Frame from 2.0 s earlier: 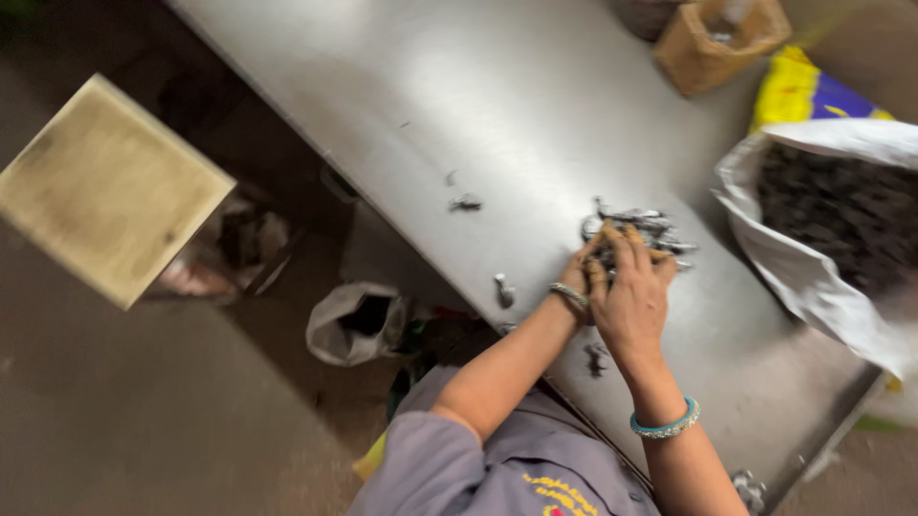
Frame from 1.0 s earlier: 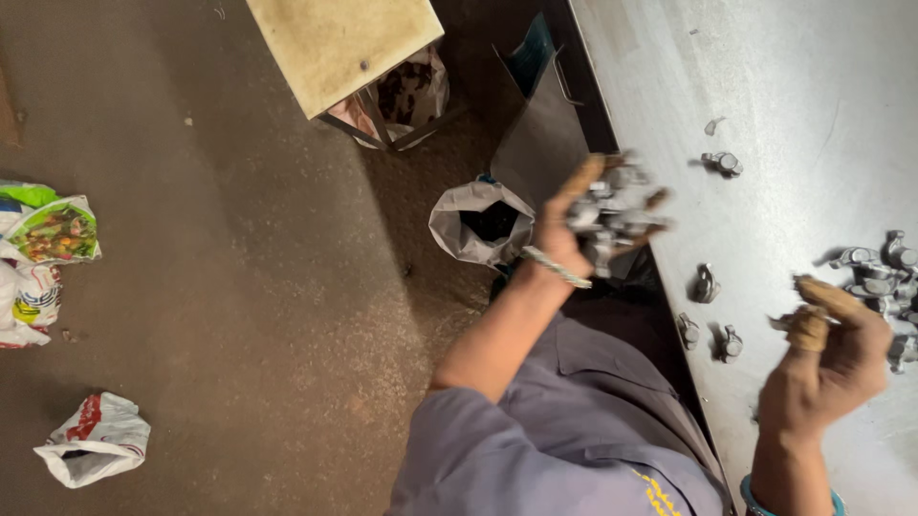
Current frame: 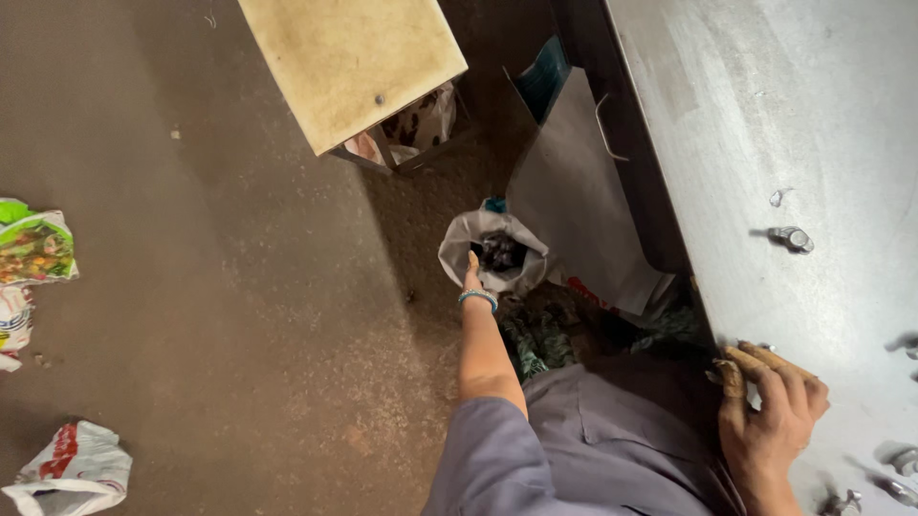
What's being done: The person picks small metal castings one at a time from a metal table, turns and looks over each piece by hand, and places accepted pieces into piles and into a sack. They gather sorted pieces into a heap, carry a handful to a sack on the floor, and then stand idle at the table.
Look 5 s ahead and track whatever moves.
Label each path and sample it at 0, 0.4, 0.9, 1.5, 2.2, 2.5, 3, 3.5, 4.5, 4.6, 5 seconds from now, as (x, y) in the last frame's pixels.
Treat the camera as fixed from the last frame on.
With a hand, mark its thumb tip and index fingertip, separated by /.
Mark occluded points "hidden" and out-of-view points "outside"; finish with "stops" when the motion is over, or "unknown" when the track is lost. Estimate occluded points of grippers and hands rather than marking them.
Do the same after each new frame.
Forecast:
handful of small metal castings: (908, 351) (908, 351) (908, 351) (879, 342) (796, 378) (784, 375) (814, 371) (830, 381) (695, 281) (634, 256) (491, 251)
left hand: (467, 230)/(484, 243) (489, 249)/(487, 258) (549, 197)/(533, 182) (683, 369)/(750, 292) (696, 337)/(769, 249) (664, 339)/(750, 286) (736, 364)/(779, 305) (801, 315)/(831, 337) (657, 215)/(706, 232) (591, 199)/(638, 205) (448, 207)/(486, 197)
right hand: (731, 369)/(734, 360) (729, 342)/(740, 322) (708, 304)/(729, 277) (796, 320)/(852, 290) (757, 422)/(858, 361) (707, 429)/(843, 382) (772, 387)/(831, 354) (792, 391)/(825, 366) (811, 375)/(912, 348) (789, 374)/(876, 333) (827, 360)/(913, 329)

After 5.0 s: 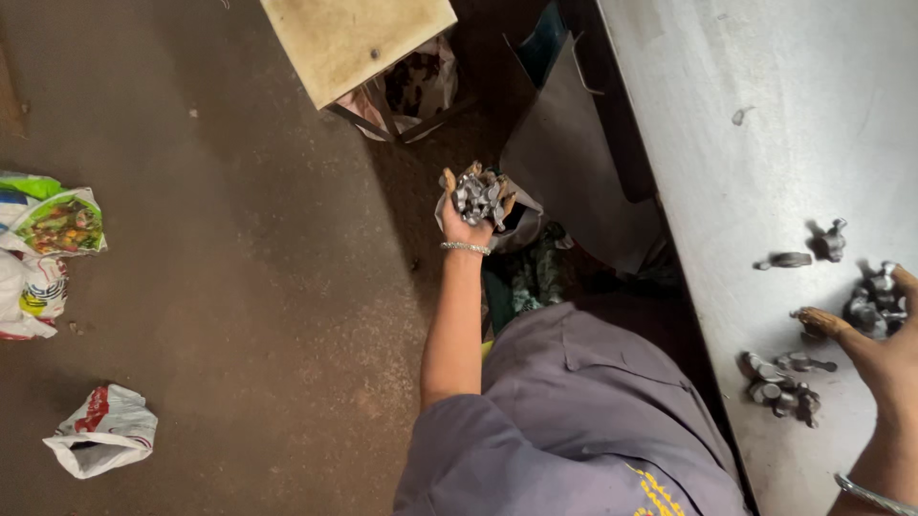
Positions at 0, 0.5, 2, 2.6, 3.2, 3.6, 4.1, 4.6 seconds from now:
handful of small metal castings: (869, 305) (869, 305) (756, 347) (782, 331) (832, 312) (806, 287) (739, 231) (755, 267)
left hand: (440, 159)/(476, 150) (481, 168)/(480, 166) (648, 309)/(751, 255) (710, 320)/(763, 282) (777, 266)/(810, 274) (794, 231)/(808, 246) (694, 173)/(722, 183) (730, 198)/(764, 224)
right hand: (808, 302)/(892, 268) (826, 328)/(886, 288) (667, 390)/(779, 335) (712, 335)/(765, 304) (806, 308)/(834, 287) (848, 334)/(884, 331) (739, 291)/(782, 276) (794, 295)/(817, 274)

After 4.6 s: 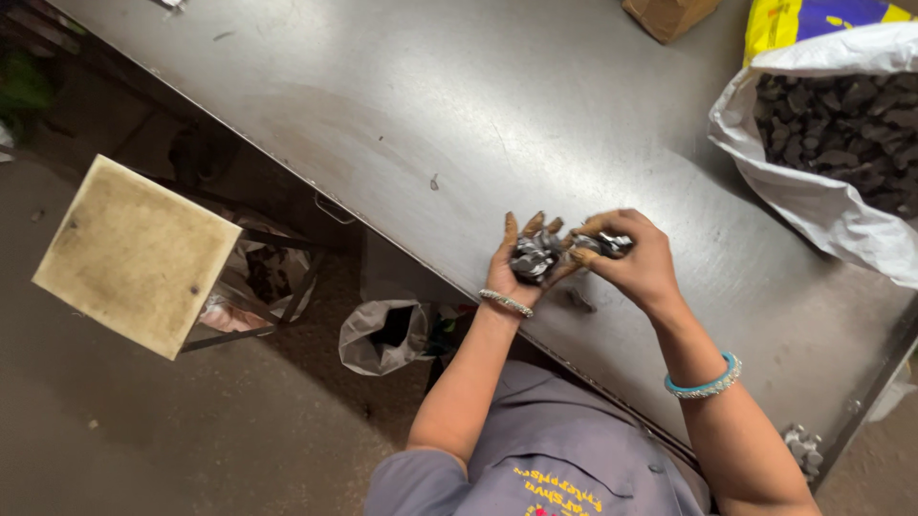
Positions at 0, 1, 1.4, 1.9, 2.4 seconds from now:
handful of small metal castings: (534, 258) (351, 307) (344, 330) hidden hidden
left hand: (505, 216)/(541, 216) (303, 306)/(324, 274) (302, 305)/(312, 289) (326, 334)/(334, 333) (322, 293)/(323, 292)
right hand: (581, 253)/(582, 230) (508, 303)/(508, 283) (421, 330)/(396, 311) (529, 318)/(521, 301) (656, 353)/(652, 328)

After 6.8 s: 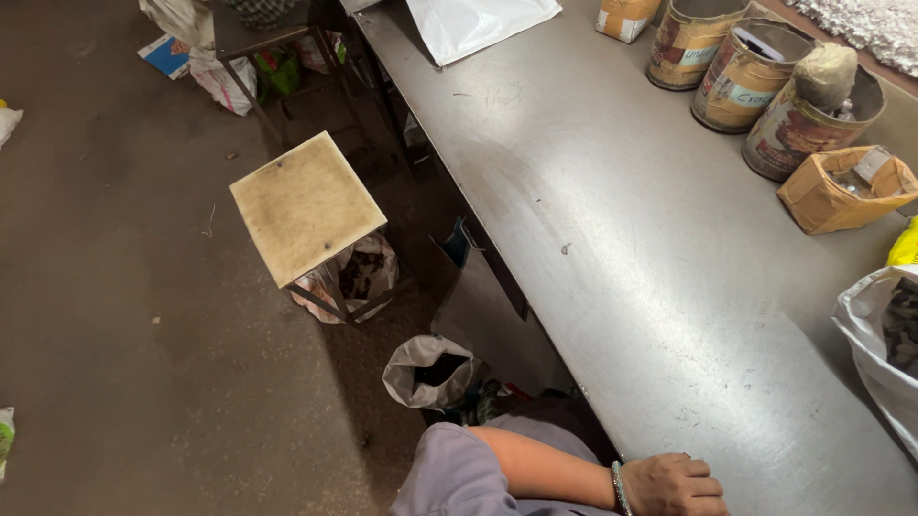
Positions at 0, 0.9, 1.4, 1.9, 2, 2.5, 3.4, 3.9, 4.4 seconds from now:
left hand: outside/(718, 507) (701, 513)/(717, 508) (664, 504)/(691, 502) (650, 494)/(670, 489) (659, 501)/(677, 495) outside unknown

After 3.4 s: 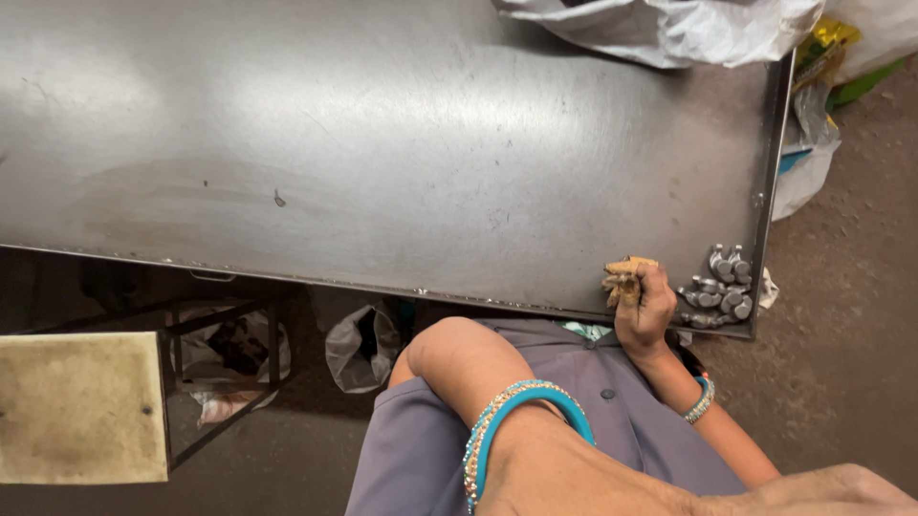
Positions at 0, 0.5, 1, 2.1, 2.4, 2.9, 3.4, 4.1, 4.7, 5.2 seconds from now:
right hand: (622, 269)/(618, 264) (621, 270)/(626, 268) (633, 273)/(630, 274) stops

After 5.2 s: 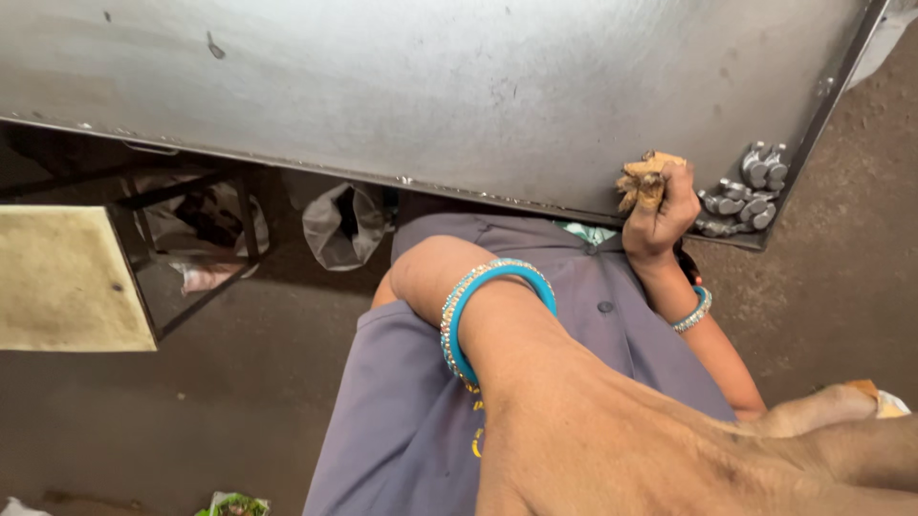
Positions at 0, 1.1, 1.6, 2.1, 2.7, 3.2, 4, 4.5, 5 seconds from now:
left hand: outside outside (499, 340)/(633, 334) (588, 189)/(583, 154) (574, 192)/(576, 145) (550, 183)/(562, 117) (538, 171)/(544, 108) (562, 162)/(568, 136) (605, 143)/(604, 131)
right hand: (649, 174)/(642, 168) (650, 177)/(638, 174) (599, 179)/(616, 167) (635, 130)/(611, 128) (628, 92)/(598, 82) (585, 81)/(552, 88) (574, 62)/(546, 64) (591, 81)/(566, 79) (628, 79)/(633, 61)

